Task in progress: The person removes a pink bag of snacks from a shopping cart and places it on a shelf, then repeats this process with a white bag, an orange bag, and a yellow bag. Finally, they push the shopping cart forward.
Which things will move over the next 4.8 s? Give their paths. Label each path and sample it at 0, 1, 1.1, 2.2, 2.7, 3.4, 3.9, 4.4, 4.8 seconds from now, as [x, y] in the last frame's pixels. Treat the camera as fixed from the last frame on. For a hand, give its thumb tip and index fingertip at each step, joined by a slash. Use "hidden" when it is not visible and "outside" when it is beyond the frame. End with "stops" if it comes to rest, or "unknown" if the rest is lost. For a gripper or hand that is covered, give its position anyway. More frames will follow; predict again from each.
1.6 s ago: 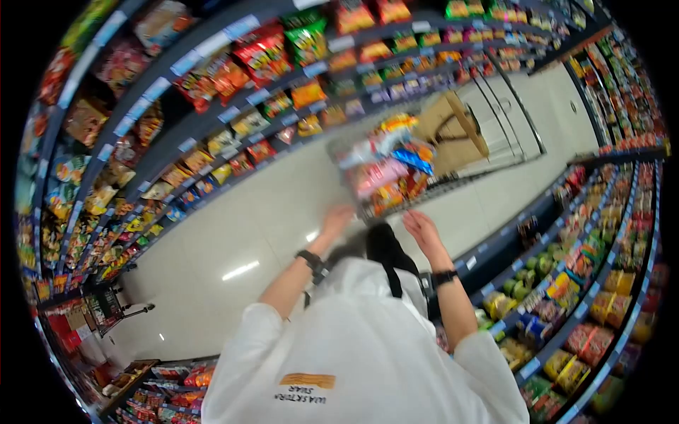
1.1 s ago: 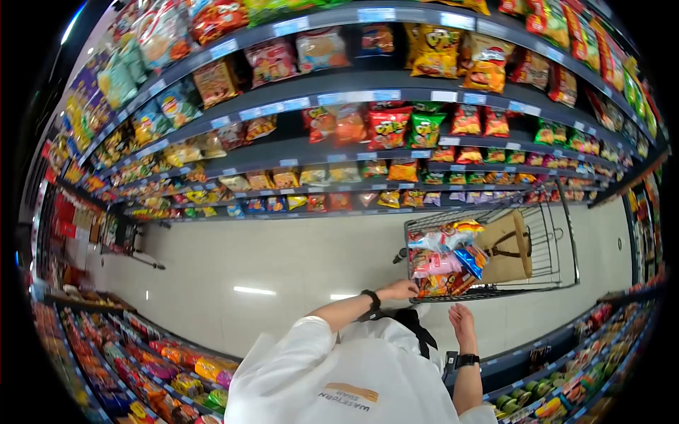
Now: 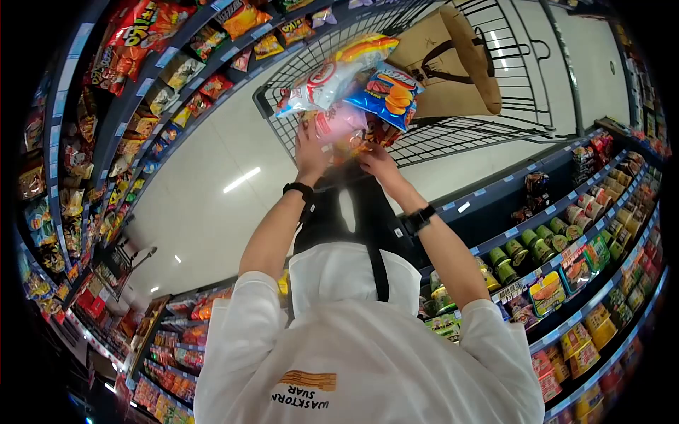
pink snack bag: [339, 126] [343, 159] [335, 172] [61, 207] [30, 167] hidden hidden hidden hidden
left hand: [331, 148]/[312, 117] [314, 208]/[299, 178] [289, 229]/[272, 200] [79, 243]/[68, 232] [41, 193]/[34, 187] unknown
right hand: [361, 156]/[361, 147] [356, 159]/[369, 149] [349, 180]/[367, 167] [68, 240]/[49, 211] unknown

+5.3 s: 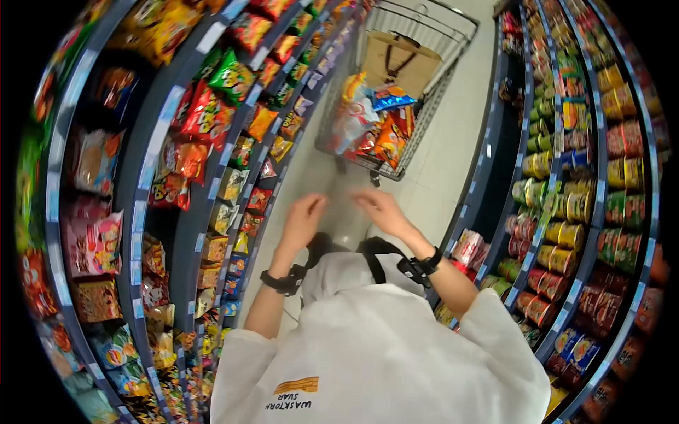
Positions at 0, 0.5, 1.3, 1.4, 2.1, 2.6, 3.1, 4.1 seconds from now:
white shrimp flakes bag: [353, 123] [353, 123] [357, 117] [357, 118] [364, 111] [373, 156] [295, 278] [253, 338]
left hand: [322, 204]/[323, 201] [395, 190]/[393, 182] [364, 126]/[353, 108] [363, 126]/[353, 110] [353, 112]/[339, 100] [371, 182]/[345, 153] [287, 317]/[264, 300] [255, 371]/[244, 358]
right hand: [362, 201]/[355, 195] [426, 181]/[421, 178] [365, 117]/[366, 122] [367, 114]/[367, 120] [389, 109]/[386, 106] [407, 130]/[395, 126] [315, 294]/[301, 275] [256, 343]/[252, 326]

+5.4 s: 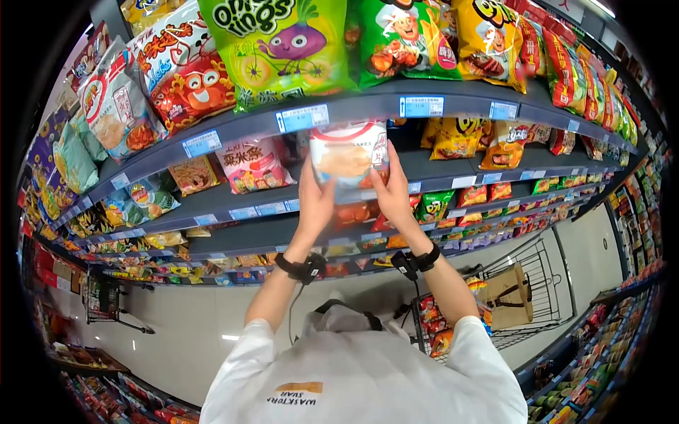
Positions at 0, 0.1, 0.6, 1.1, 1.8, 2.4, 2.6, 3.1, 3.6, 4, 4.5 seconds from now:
white shrimp flakes bag: [350, 159] [343, 151] [327, 156] [327, 146] stops
left hand: [334, 176]/[315, 153] [328, 165]/[309, 147] [321, 162]/[300, 140] [342, 226]/[336, 203] [347, 348]/[350, 343] [382, 385]/[385, 382] [406, 381]/[411, 377] [447, 365]/[446, 362] [460, 345]/[452, 329] [465, 341]/[457, 335] [454, 351]/[444, 346]
right hand: [373, 176]/[385, 151] [365, 161]/[377, 139] [348, 157]/[355, 140] [380, 204]/[393, 180] [366, 327]/[367, 316] [406, 383]/[408, 372] [430, 382]/[431, 374] [462, 365]/[461, 360] [462, 354]/[461, 350] [449, 357]/[448, 354] [473, 358]/[470, 353]

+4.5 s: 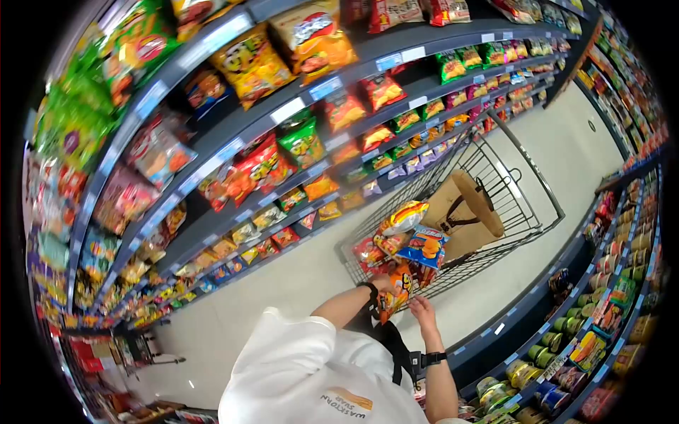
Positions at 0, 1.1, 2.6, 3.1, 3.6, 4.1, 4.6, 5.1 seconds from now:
orange snack bag: [394, 289] [325, 311] [273, 327] [280, 332] stops
left hand: [399, 294]/[390, 290] [304, 377]/[288, 342] [245, 377]/[241, 360] [255, 376]/[252, 358] [256, 378]/[255, 362] [247, 372]/[254, 363] [241, 364]/[255, 361] [238, 370]/[251, 363]
right hand: [416, 301]/[415, 294] [327, 373]/[338, 336] [258, 377]/[258, 356] [265, 379]/[266, 361] [270, 379]/[273, 364] [273, 370]/[274, 359] stops

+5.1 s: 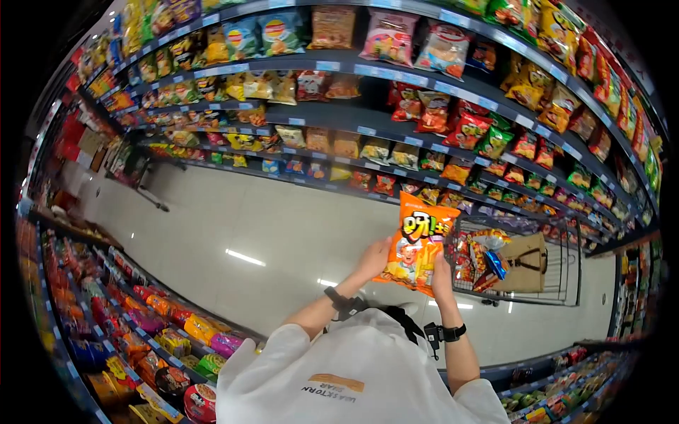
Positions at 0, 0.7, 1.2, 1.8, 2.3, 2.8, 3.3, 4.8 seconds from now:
orange snack bag: [420, 244] [413, 239] [408, 246] [416, 257] [417, 243] [414, 201] [400, 185] [360, 177]
left hand: [391, 240]/[394, 244] [403, 260]/[395, 237] [386, 251]/[387, 246] [390, 256]/[394, 251] [408, 261]/[401, 245] [406, 213]/[399, 201] [390, 194]/[386, 189] [337, 164]/[347, 174]
right hand: [441, 253]/[427, 254] [425, 256]/[429, 242] [429, 259]/[422, 250] [435, 269]/[427, 261] [420, 262]/[429, 246] [426, 212]/[423, 205] [417, 192]/[413, 189] [375, 188]/[377, 188]

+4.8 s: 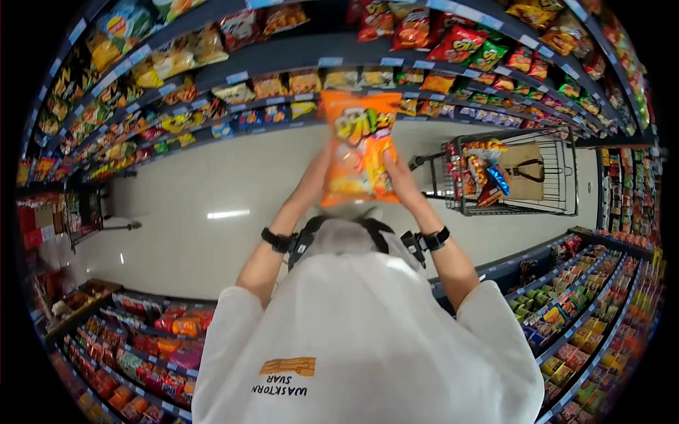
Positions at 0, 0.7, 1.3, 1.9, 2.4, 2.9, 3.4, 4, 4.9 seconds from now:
orange snack bag: [361, 146] [400, 156] [410, 159] [408, 152] [413, 156] [422, 160] [427, 152] [370, 126] [292, 71]
left hand: [332, 147]/[343, 148] [396, 188]/[389, 157] [406, 188]/[397, 158] [403, 188]/[392, 154] [405, 186]/[396, 155] [414, 190]/[399, 157] [425, 188]/[407, 154] [372, 155]/[350, 130] [283, 88]/[283, 73]
right hand: [383, 155]/[380, 147] [408, 187]/[415, 154] [416, 185]/[420, 159] [407, 186]/[416, 154] [415, 189]/[425, 157] [418, 190]/[429, 164] [431, 178]/[431, 155] [385, 147]/[379, 125] [310, 87]/[314, 82]

